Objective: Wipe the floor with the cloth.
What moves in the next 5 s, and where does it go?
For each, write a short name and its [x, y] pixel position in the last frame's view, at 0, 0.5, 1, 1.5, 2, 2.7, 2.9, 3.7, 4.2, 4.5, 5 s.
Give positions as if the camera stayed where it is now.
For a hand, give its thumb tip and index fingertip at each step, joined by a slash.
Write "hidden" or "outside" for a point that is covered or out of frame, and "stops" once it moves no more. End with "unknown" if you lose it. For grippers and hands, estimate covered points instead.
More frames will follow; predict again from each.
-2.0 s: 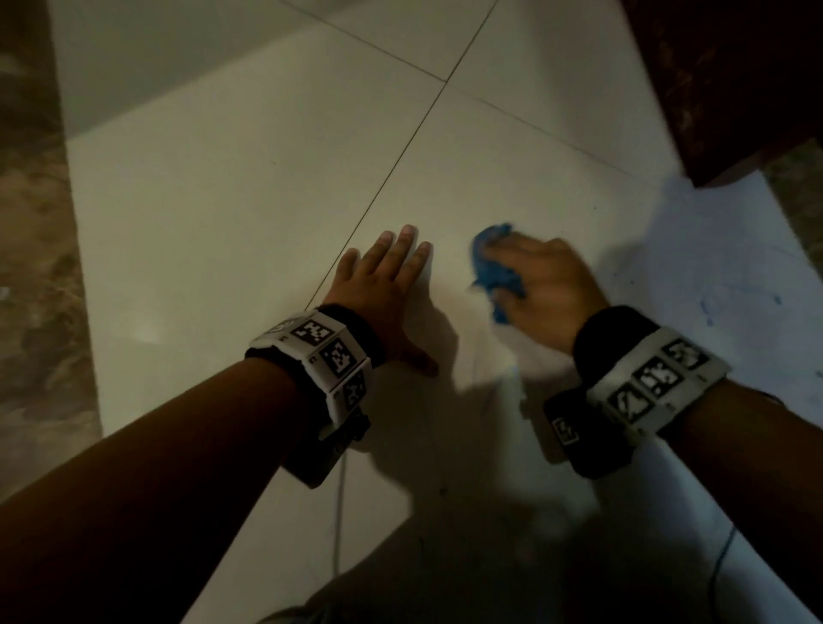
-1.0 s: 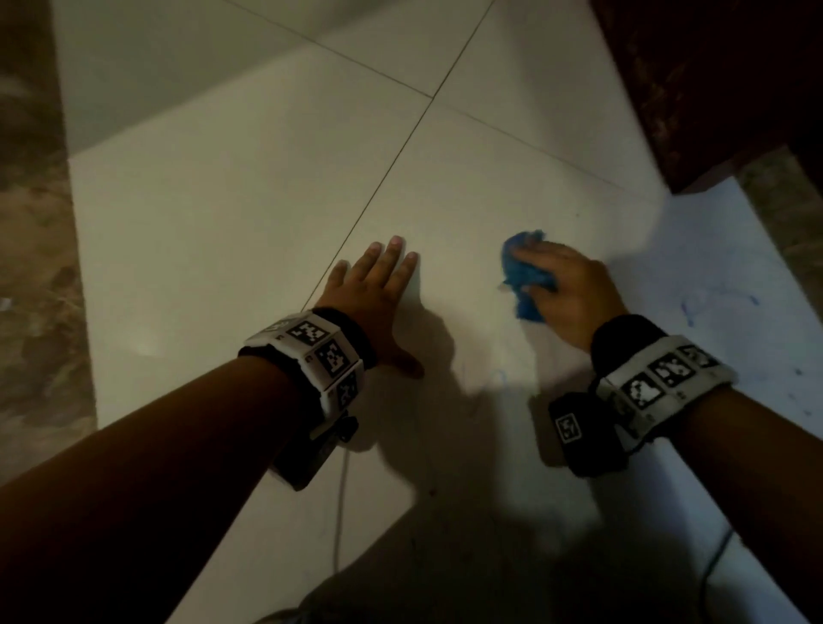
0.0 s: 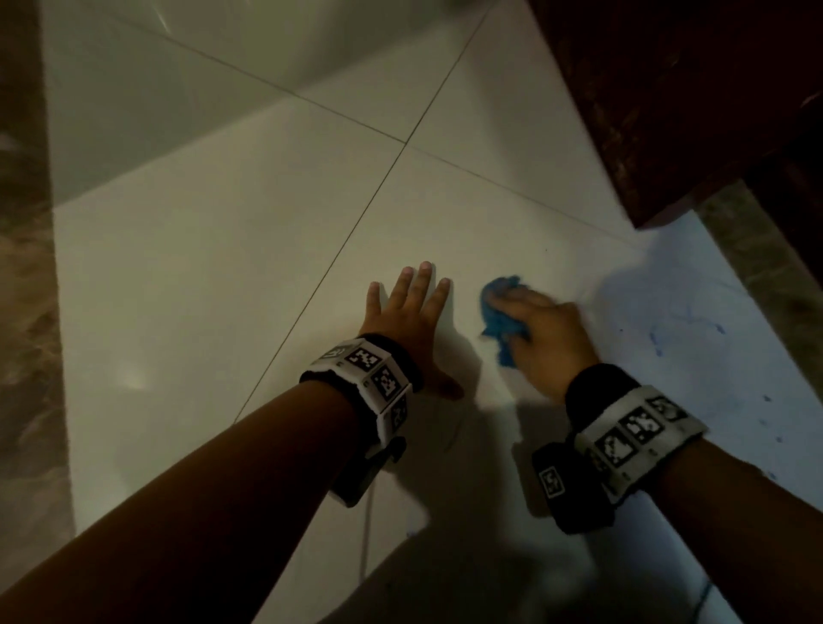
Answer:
blue cleaning cloth: [503, 318] [493, 280] [528, 260] [550, 276] [556, 284] [581, 287] [567, 289] [588, 262] [585, 254] [566, 259] [621, 259]
left hand: [459, 389]/[444, 273] [460, 389]/[446, 271] [460, 388]/[448, 270] [459, 389]/[447, 271] [458, 390]/[446, 271] [463, 390]/[446, 272] [490, 375]/[474, 256] [532, 321]/[529, 223] [517, 335]/[528, 222] stops
right hand: [508, 333]/[489, 299] [505, 289]/[486, 259] [527, 274]/[518, 243] [546, 288]/[539, 258] [561, 298]/[548, 273] [587, 302]/[572, 266] [571, 306]/[555, 269] [578, 275]/[575, 236] [583, 280]/[565, 258] [574, 271]/[553, 234] [627, 279]/[605, 241]

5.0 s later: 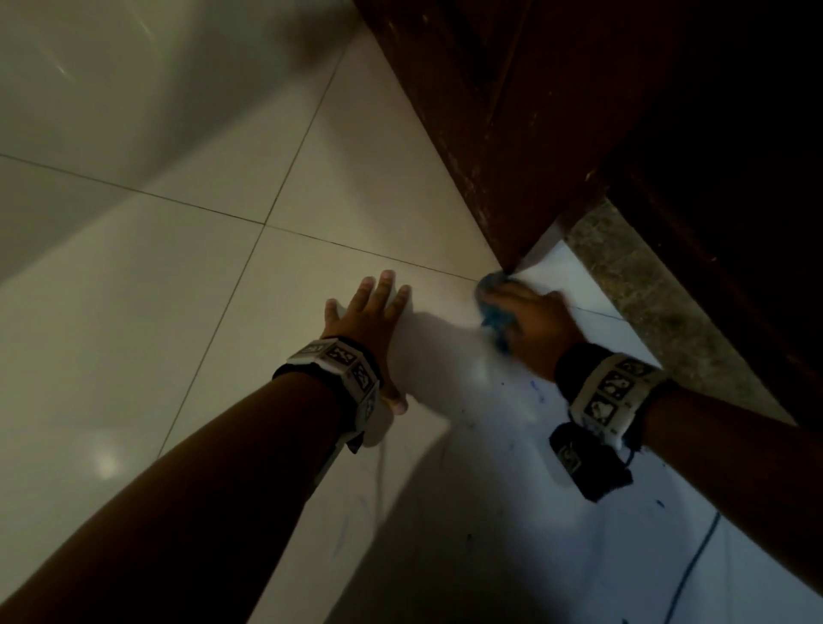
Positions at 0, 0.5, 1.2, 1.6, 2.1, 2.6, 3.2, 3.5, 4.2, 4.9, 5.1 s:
blue cleaning cloth: [495, 309] [520, 307] [519, 314] [466, 344] [432, 377] [449, 391] [473, 373] [554, 337] [540, 351] [543, 337] [547, 330]
left hand: [403, 404]/[401, 282] [401, 407]/[402, 283] [401, 406]/[403, 282] [401, 405]/[402, 281] [406, 444]/[406, 323] [399, 454]/[409, 328] stops
right hand: [502, 328]/[478, 292] [532, 313]/[512, 273] [524, 325]/[509, 291] [470, 353]/[450, 330] [433, 396]/[419, 376] [456, 408]/[439, 373] [476, 389]/[463, 353] [554, 342]/[551, 308] [536, 366]/[527, 335] [543, 352]/[532, 318] [549, 341]/[541, 313]

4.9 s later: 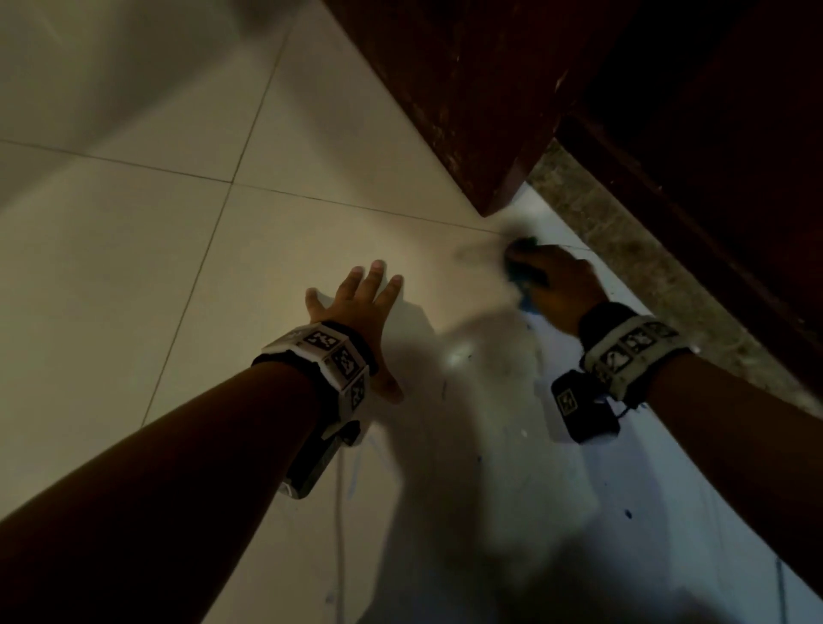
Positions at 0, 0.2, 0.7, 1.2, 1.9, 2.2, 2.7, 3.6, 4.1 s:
blue cleaning cloth: [522, 272] [525, 266] [563, 246] [611, 274] [490, 303] [478, 284] [568, 278] [437, 304] [434, 304]
right hand: [524, 285]/[510, 256] [528, 275]/[518, 251] [562, 230]/[556, 238] [610, 259]/[597, 260] [505, 313]/[475, 285] [480, 296]/[462, 268] [574, 287]/[558, 273] [445, 321]/[423, 291] [443, 321]/[420, 289]

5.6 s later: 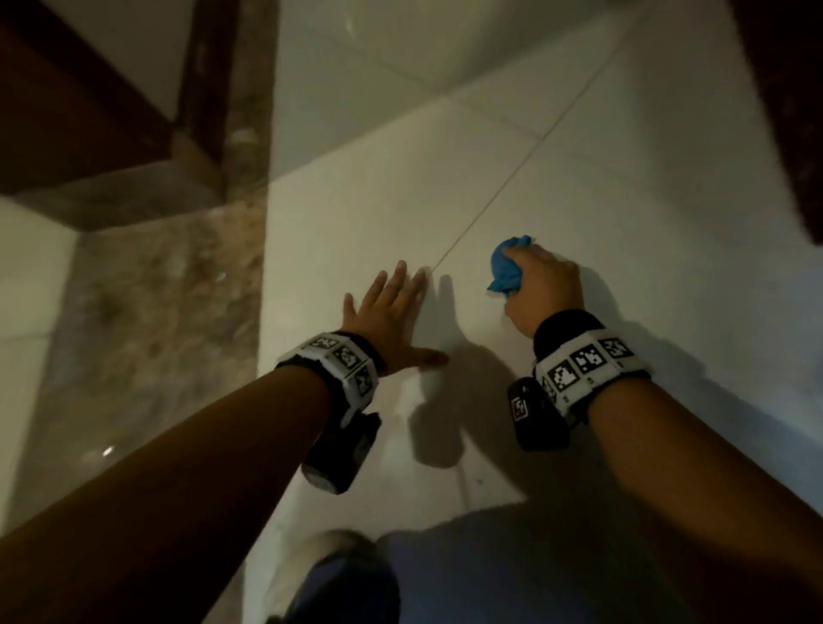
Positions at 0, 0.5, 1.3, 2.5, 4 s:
blue cleaning cloth: [508, 266] [406, 300] [286, 423] [308, 479] [415, 370]
left hand: [447, 362]/[419, 269] [323, 441]/[281, 349] [292, 481]/[274, 370] [291, 480]/[272, 368] [330, 508]/[322, 382]
right hand: [503, 296]/[504, 252] [412, 313]/[397, 274] [285, 442]/[271, 426] [328, 490]/[303, 493] [417, 387]/[399, 356]

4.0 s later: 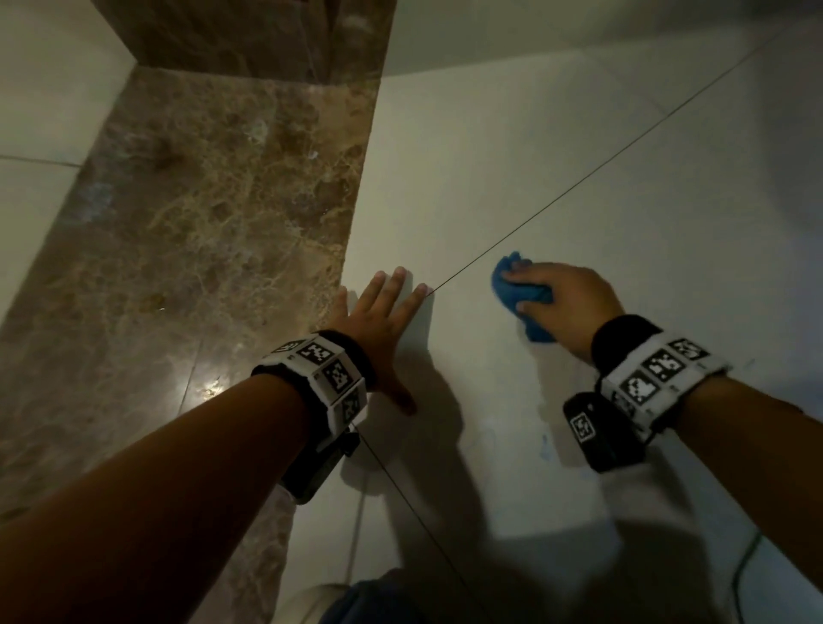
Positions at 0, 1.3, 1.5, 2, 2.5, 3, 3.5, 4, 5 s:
blue cleaning cloth: [521, 295] [518, 314] [542, 303] [493, 347] [486, 372] [513, 337] [558, 312] [577, 317] [579, 317]
left hand: [413, 410]/[423, 283] [456, 400]/[455, 282] [455, 408]/[458, 288] [455, 407]/[458, 287] [455, 406]/[458, 286] [455, 408]/[458, 288] [457, 405]/[457, 286] [503, 397]/[509, 278] [505, 359]/[555, 256]
right hand: [518, 311]/[505, 278] [526, 333]/[500, 303] [537, 320]/[521, 287] [499, 364]/[469, 337] [496, 386]/[466, 368] [520, 348]/[494, 318] [557, 326]/[545, 292] [577, 334]/[565, 296] [583, 337]/[566, 321]

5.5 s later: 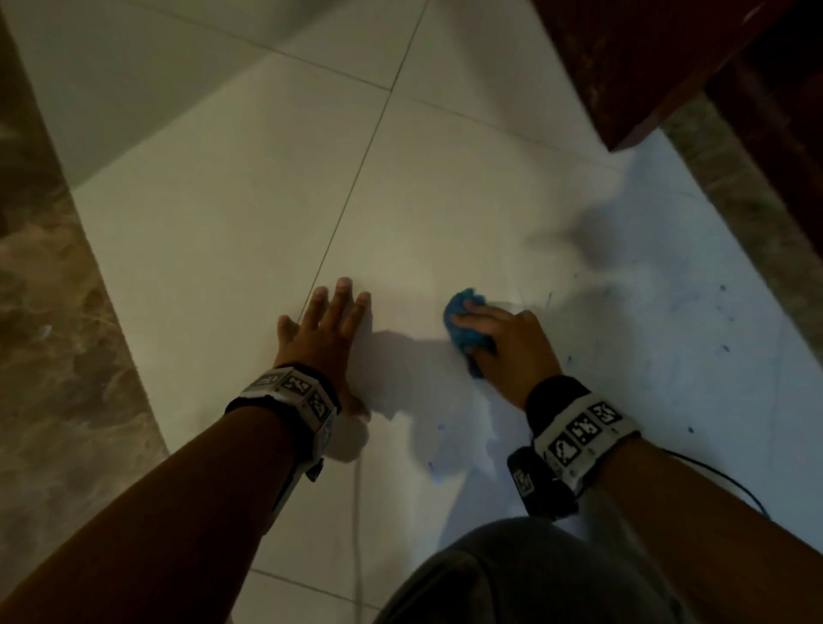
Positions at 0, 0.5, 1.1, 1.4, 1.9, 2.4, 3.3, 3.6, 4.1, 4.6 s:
blue cleaning cloth: [465, 328] [453, 342] [451, 339] [461, 310] [480, 269] [406, 276] [470, 281] [554, 249] [488, 284] [489, 298]
left hand: [367, 415]/[360, 292] [366, 418]/[360, 292] [367, 419]/[363, 290] [365, 419]/[362, 291] [366, 419]/[363, 290] [366, 417]/[363, 287] [445, 369]/[450, 252] [447, 368]/[452, 249] stops
right hand: [473, 349]/[452, 321] [458, 358]/[435, 342] [468, 355]/[439, 332] [462, 328]/[448, 310] [482, 281]/[467, 249] [414, 289]/[394, 258] [477, 308]/[459, 284] [552, 265]/[543, 243] [494, 304]/[473, 295] [503, 308]/[476, 303]

